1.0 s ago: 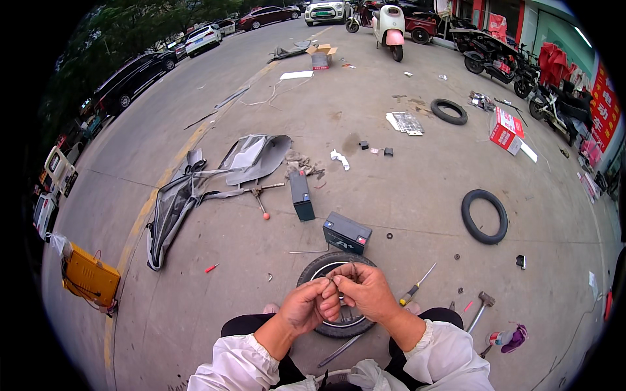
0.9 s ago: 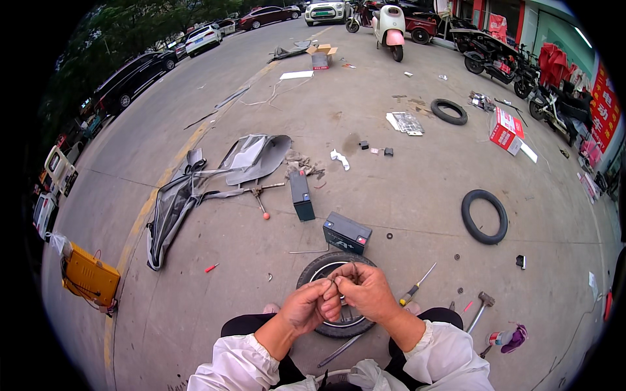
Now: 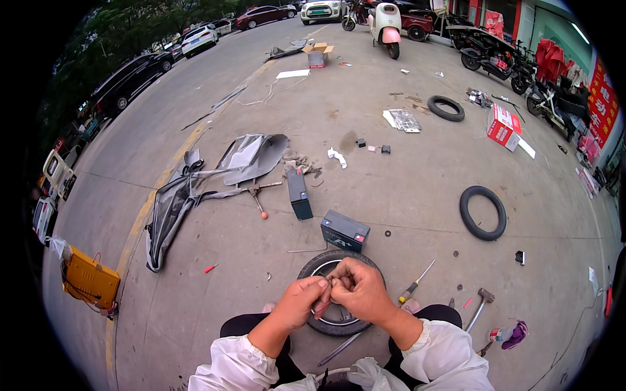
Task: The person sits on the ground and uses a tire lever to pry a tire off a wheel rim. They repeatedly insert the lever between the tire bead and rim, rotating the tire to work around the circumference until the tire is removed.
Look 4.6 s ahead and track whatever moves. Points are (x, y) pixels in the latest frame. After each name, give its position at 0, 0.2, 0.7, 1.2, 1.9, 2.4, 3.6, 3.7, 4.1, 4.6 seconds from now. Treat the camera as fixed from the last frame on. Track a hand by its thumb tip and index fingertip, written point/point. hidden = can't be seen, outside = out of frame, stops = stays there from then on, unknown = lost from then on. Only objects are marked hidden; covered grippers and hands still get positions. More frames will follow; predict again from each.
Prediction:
small thin metal wire piece: (329, 280) (330, 279) (322, 277) (330, 276) (345, 280) (343, 276) (338, 279) (338, 279) (332, 278) (313, 272)
left hand: (326, 281)/(324, 298) (322, 278)/(316, 299) (317, 275)/(311, 297) (328, 273)/(328, 291) (345, 288)/(338, 290) (336, 275)/(342, 288) (332, 277)/(339, 292) (331, 277)/(338, 294) (327, 275)/(337, 293) (309, 269)/(321, 281)
right hand: (334, 283)/(337, 280) (349, 268)/(351, 264) (354, 263)/(349, 263) (385, 244)/(386, 231) (349, 273)/(350, 277) (349, 266)/(350, 271) (343, 269)/(343, 276) (344, 269)/(342, 276) (340, 273)/(332, 276) (370, 249)/(351, 257)

